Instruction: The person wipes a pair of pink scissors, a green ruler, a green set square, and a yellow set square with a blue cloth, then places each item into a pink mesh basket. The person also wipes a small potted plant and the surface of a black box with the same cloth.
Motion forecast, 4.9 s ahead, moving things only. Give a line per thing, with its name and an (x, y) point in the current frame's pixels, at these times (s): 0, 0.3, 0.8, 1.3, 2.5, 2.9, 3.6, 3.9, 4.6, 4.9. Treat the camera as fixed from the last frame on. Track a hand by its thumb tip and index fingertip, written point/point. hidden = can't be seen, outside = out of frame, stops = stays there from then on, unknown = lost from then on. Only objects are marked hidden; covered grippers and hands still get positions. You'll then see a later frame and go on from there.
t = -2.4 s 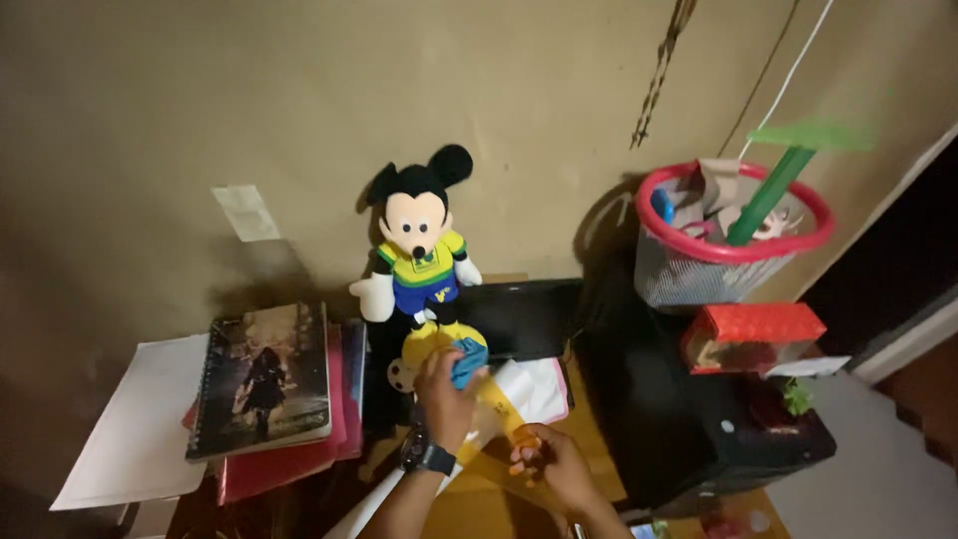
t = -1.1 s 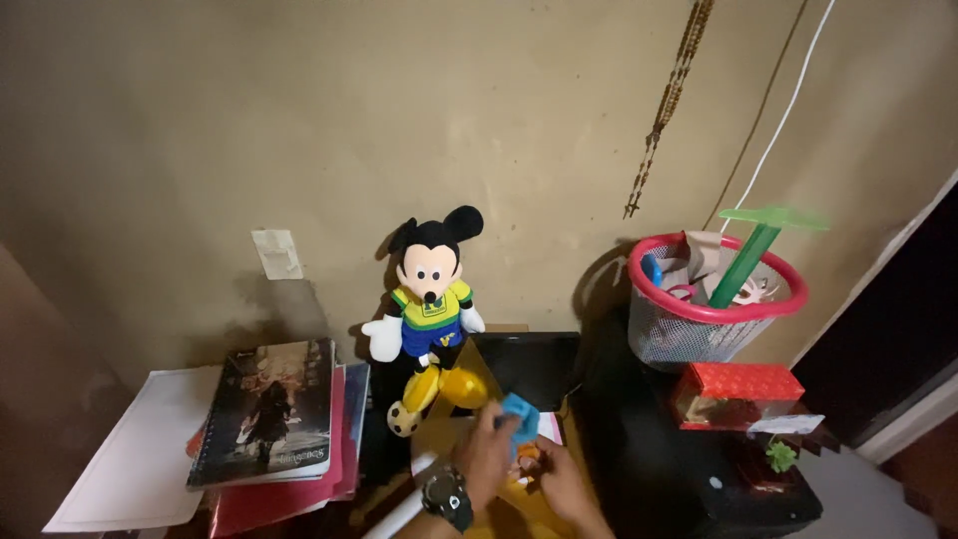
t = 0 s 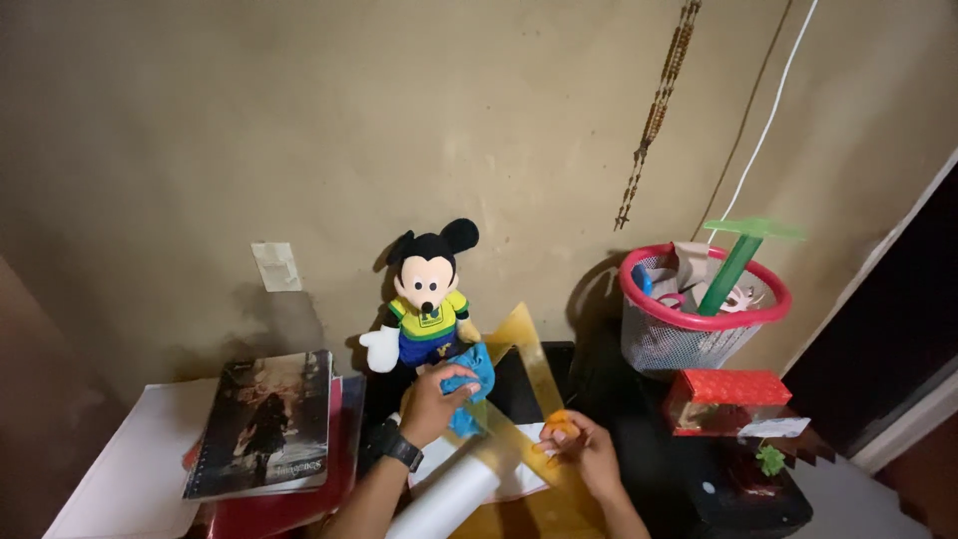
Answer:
blue cloth: (469, 383) (462, 395) (467, 371) (476, 407) (474, 378) (477, 375) (454, 360) (502, 444) (467, 374) (499, 447)
yellow set square: (519, 401) (550, 367) (520, 373) (513, 385) (517, 370) (518, 366) (511, 365) (523, 357) (507, 356) (532, 350)
left hand: (476, 384)/(474, 381) (458, 380)/(459, 375) (473, 354)/(465, 346) (480, 397)/(469, 390) (486, 377)/(467, 371) (490, 375)/(479, 366) (470, 355)/(460, 348) (519, 445)/(510, 427) (482, 371)/(477, 370) (516, 449)/(505, 434)
right hand: (553, 429)/(551, 421) (571, 412)/(570, 409) (546, 409)/(539, 414) (543, 415)/(536, 427) (542, 397)/(534, 407) (542, 390)/(533, 399) (533, 389)/(526, 404) (549, 379)/(539, 390) (533, 382)/(523, 395) (552, 371)/(540, 379)

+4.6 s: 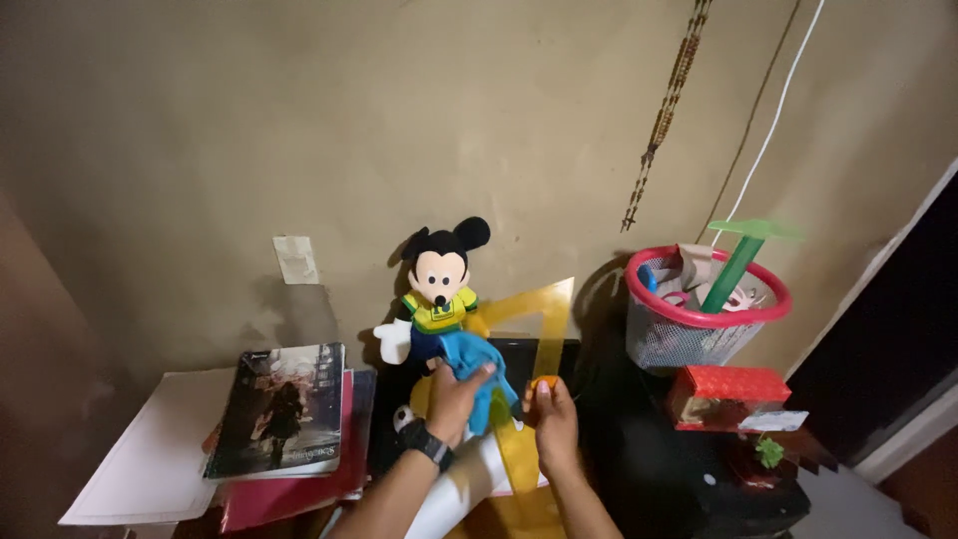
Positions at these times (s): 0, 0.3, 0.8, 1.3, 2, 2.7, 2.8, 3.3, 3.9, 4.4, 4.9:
blue cloth: (477, 370) (508, 442) (467, 455) (441, 432) (396, 385) (431, 386) (438, 386) (420, 372) (468, 416) (423, 371) (466, 401)
yellow set square: (516, 353) (541, 348) (549, 368) (546, 394) (544, 386) (513, 402) (518, 403) (512, 401) (504, 398) (506, 396) (511, 393)
left hand: (492, 367)/(487, 366) (525, 444)/(514, 429) (478, 459)/(465, 435) (449, 442)/(444, 402) (365, 368)/(386, 359) (416, 370)/(420, 369) (413, 375)/(430, 377) (406, 367)/(415, 363) (477, 405)/(465, 395) (437, 361)/(425, 355) (476, 391)/(466, 386)
right hand: (542, 379)/(531, 392) (560, 368)/(549, 376) (594, 383)/(604, 379) (578, 374)/(587, 369) (602, 385)/(595, 402) (564, 411)/(554, 422) (566, 411)/(555, 422) (563, 409)/(554, 424) (557, 406)/(546, 420) (562, 404)/(553, 418) (567, 398)/(558, 412)

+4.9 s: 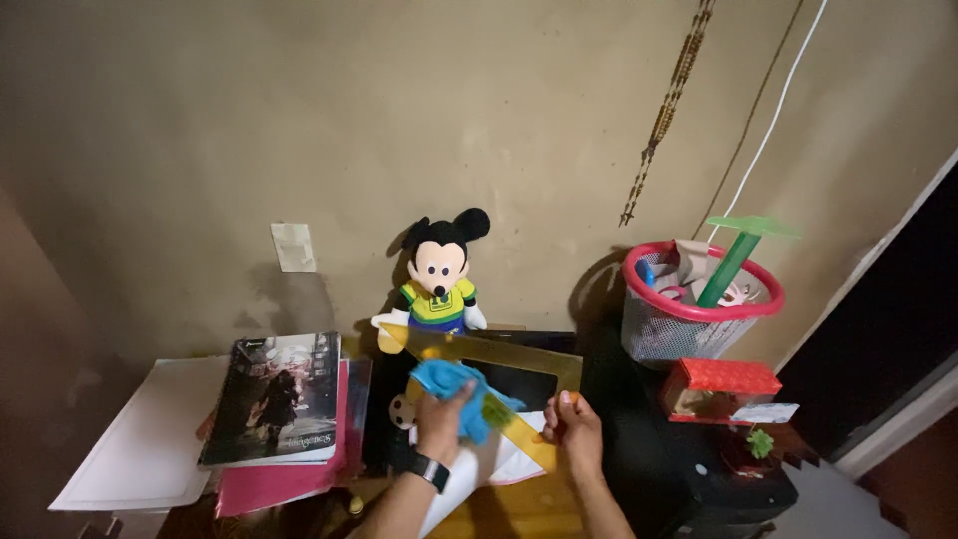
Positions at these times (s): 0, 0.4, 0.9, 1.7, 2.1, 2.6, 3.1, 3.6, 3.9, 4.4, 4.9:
blue cloth: (461, 394) (396, 361) (496, 429) (432, 358) (515, 366) (502, 365) (433, 381) (462, 396) (481, 408) (473, 369) (522, 351)
yellow set square: (506, 386) (516, 392) (499, 368) (504, 390) (490, 396) (499, 405) (510, 422) (501, 419) (517, 408) (519, 419) (504, 437)
left hand: (471, 383)/(461, 379) (413, 346)/(405, 340) (517, 424)/(510, 422) (424, 366)/(414, 346) (501, 385)/(507, 349) (473, 375)/(490, 348) (416, 362)/(417, 361) (472, 400)/(465, 385) (490, 418)/(481, 394) (464, 388)/(461, 360) (502, 357)/(523, 339)
right hand: (562, 392)/(553, 405) (569, 401)/(560, 417) (552, 384)/(537, 391) (560, 405)/(548, 414) (533, 407)/(524, 411) (549, 411)/(534, 418) (541, 430)/(522, 430) (491, 493)/(498, 450) (548, 421)/(554, 395) (544, 409)/(536, 400) (528, 419)/(518, 408)

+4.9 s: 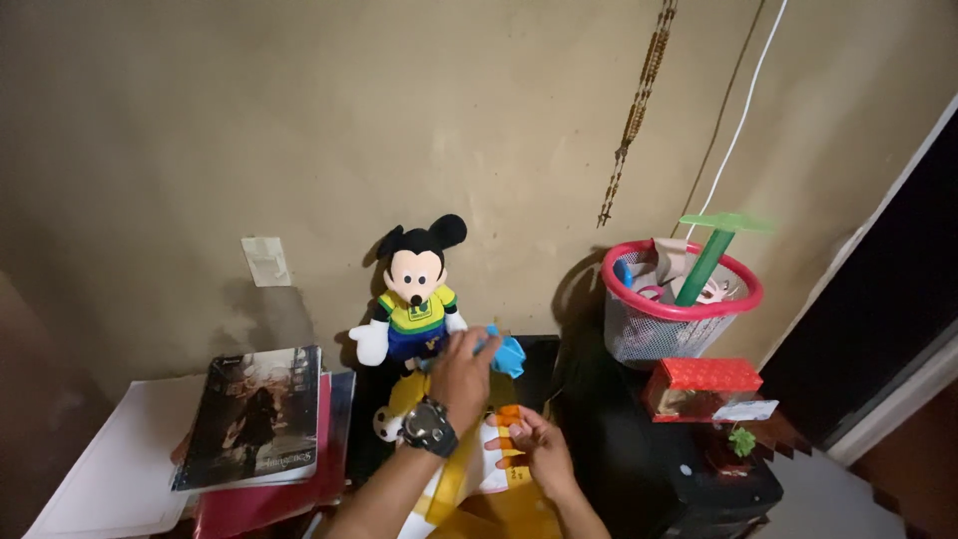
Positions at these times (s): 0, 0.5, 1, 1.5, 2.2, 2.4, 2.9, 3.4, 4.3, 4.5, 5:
blue cloth: (501, 353) (504, 348) (506, 345) (500, 352) (477, 439) (470, 428) (517, 490) (468, 514) outside outside outside
yellow set square: (486, 442) (493, 444) (494, 445) (496, 444) (555, 383) (546, 382) (544, 392) (540, 417) outside outside outside
left hand: (481, 361)/(502, 342) (489, 356)/(501, 347) (488, 360)/(502, 342) (485, 363)/(507, 344) (452, 450)/(480, 432) (465, 427)/(466, 394) (504, 499)/(517, 471) (470, 507)/(474, 490) outside outside outside
right hand: (510, 422)/(501, 412) (513, 425)/(503, 415) (520, 426)/(508, 416) (524, 418)/(512, 410) (595, 372)/(590, 358) (590, 379)/(588, 366) (590, 380)/(592, 372) (587, 400)/(588, 390) outside outside outside

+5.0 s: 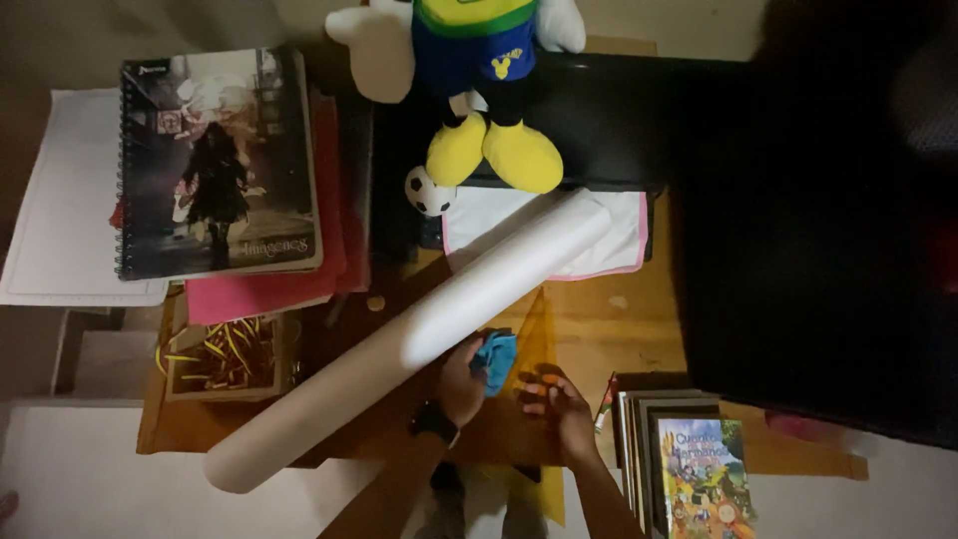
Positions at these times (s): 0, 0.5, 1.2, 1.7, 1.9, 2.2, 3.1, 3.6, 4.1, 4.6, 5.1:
yellow set square: (522, 412) (578, 333) (833, 160) outside outside outside hidden hidden hidden outside outside
left hand: (482, 367)/(484, 340) (535, 345)/(543, 316) (773, 299)/(763, 240) outside/(935, 210) outside/(939, 144) outside unknown
right hand: (550, 382)/(541, 375) (601, 343)/(589, 332) outside outside unknown

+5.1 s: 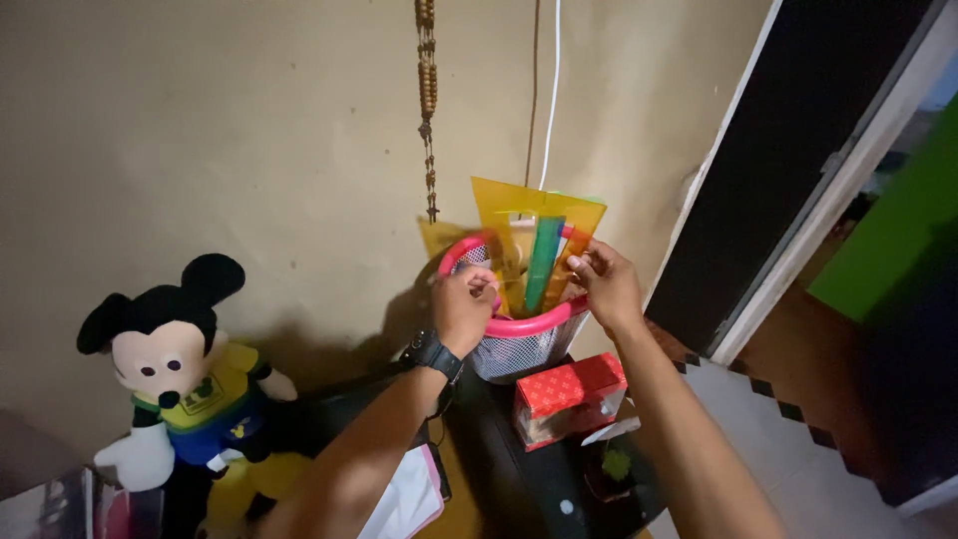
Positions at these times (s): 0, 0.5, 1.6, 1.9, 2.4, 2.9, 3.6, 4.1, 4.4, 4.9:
blue cloth: hidden hidden outside outside outside outside outside (373, 514) (398, 493) (394, 513)
left hand: (493, 288)/(495, 283) (480, 299)/(481, 291) outside outside outside outside outside (330, 517)/(337, 499) (348, 493)/(345, 495) (346, 482)/(361, 465)
right hand: (567, 256)/(570, 239) (587, 265)/(592, 253) (385, 514)/(385, 508) outside outside outside outside (402, 512)/(403, 494) (453, 451)/(453, 444) (494, 434)/(437, 450)

